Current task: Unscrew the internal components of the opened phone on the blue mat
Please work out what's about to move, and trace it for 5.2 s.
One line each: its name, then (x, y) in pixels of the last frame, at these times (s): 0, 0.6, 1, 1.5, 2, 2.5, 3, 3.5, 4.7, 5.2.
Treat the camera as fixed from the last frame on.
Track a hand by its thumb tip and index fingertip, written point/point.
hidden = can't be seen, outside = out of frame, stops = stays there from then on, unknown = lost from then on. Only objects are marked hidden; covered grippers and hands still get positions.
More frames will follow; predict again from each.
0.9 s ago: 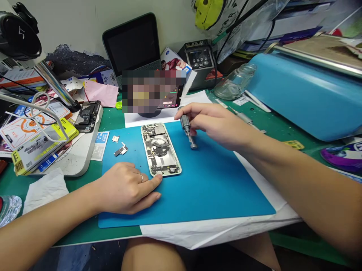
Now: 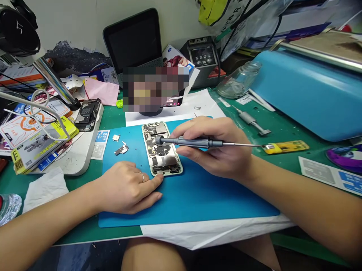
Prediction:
gray precision screwdriver: (195, 142) (178, 164) (165, 156) (163, 168) (184, 142) (162, 159) (187, 138) (183, 143) stops
left hand: (160, 194)/(163, 179) (161, 179)/(153, 168) (150, 168)/(149, 171) (171, 210)/(143, 198) (167, 220)/(148, 211) (163, 222)/(144, 214) (148, 163)/(150, 150) (149, 162)/(151, 157) (149, 163)/(150, 163) (150, 164)/(151, 163)
right hand: (175, 152)/(179, 145) (166, 179)/(159, 169) (165, 180)/(163, 169) (165, 178)/(151, 170) (172, 153)/(181, 125) (159, 167)/(160, 158) (176, 152)/(196, 132) (176, 154)/(196, 130) (173, 156)/(189, 135) (173, 158)/(189, 135)

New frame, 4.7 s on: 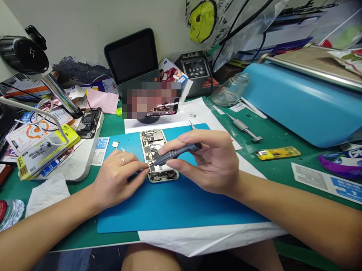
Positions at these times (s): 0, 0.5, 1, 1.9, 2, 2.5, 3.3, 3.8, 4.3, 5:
gray precision screwdriver: (174, 154) (174, 155) (175, 155) (178, 156) (178, 156) (177, 156) (174, 159) (174, 159) (181, 145) (196, 133)
left hand: (147, 169)/(148, 169) (147, 171)/(149, 169) (147, 171)/(149, 169) (147, 171)/(150, 167) (148, 171)/(150, 167) (148, 171)/(150, 168) (149, 172)/(150, 170) (150, 173)/(151, 166) (152, 188)/(156, 183) (157, 195)/(156, 184)
right hand: (168, 164)/(178, 145) (168, 165)/(178, 146) (167, 165)/(178, 146) (170, 167)/(183, 149) (169, 167)/(184, 149) (168, 168)/(181, 150) (167, 171)/(176, 153) (167, 170)/(175, 150) (174, 153)/(185, 126) (185, 138)/(201, 110)

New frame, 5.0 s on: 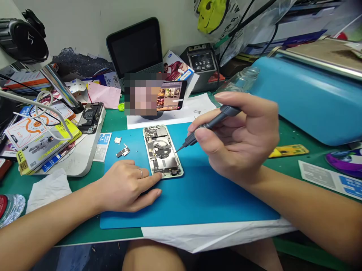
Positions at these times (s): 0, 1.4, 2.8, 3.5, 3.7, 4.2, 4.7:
gray precision screwdriver: (207, 126) (175, 150) (171, 157) (172, 157) (170, 158) stops
right hand: (194, 132)/(217, 100) (169, 159)/(164, 139) (173, 160)/(159, 146) (173, 161)/(162, 152) (172, 161)/(161, 152) (172, 158)/(163, 151) (169, 163)/(160, 154)

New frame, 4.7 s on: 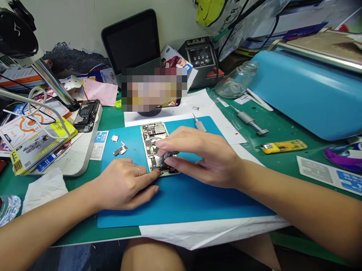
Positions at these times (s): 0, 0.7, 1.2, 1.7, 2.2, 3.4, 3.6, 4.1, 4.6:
gray precision screwdriver: (200, 126) (200, 126) (200, 126) (200, 126) (200, 126) (200, 126) (200, 126) (204, 134) (207, 139)
gray precision screwdriver: (165, 157) (166, 156) (166, 155) (166, 154) (167, 154) (189, 113) (189, 114) (175, 135) (178, 135)
right hand: (167, 161)/(157, 152) (167, 163)/(156, 150) (167, 161)/(156, 148) (168, 161)/(156, 148) (168, 160)/(153, 145) (184, 118)/(179, 98) (186, 120)/(178, 118) (186, 131)/(178, 134) (193, 124)/(187, 126)

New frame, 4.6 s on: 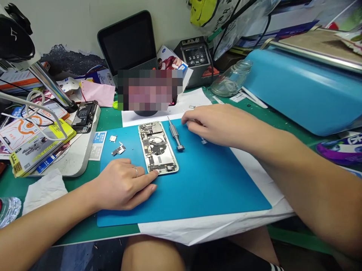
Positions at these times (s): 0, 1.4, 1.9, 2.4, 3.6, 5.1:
gray precision screwdriver: (202, 138) hidden (176, 128) (170, 122) (171, 127) (168, 132)
gray precision screwdriver: (175, 134) (179, 137) (186, 138) (191, 148) stops
left hand: (154, 186)/(157, 176) (152, 202)/(175, 188) unknown
right hand: (189, 124)/(184, 125) (185, 133)/(172, 137) (183, 130)/(172, 129) (171, 135)/(167, 108) (162, 135)/(174, 122) (161, 144)/(168, 123)

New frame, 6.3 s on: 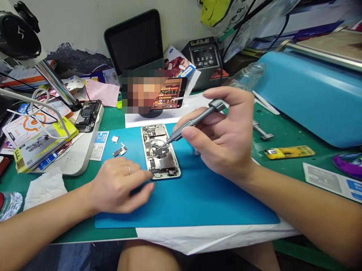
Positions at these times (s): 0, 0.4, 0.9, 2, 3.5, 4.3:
gray precision screwdriver: (192, 123) (168, 146) (161, 154) (155, 156) (154, 161) (153, 161)
left hand: (151, 181)/(151, 179) (160, 199)/(158, 174) (160, 198)/(159, 174) (158, 196)/(158, 178) stops
right hand: (180, 131)/(198, 105) (165, 155)/(163, 129) (160, 161)/(153, 139) (158, 162)/(140, 147) (157, 166)/(139, 151) (157, 166)/(140, 155)

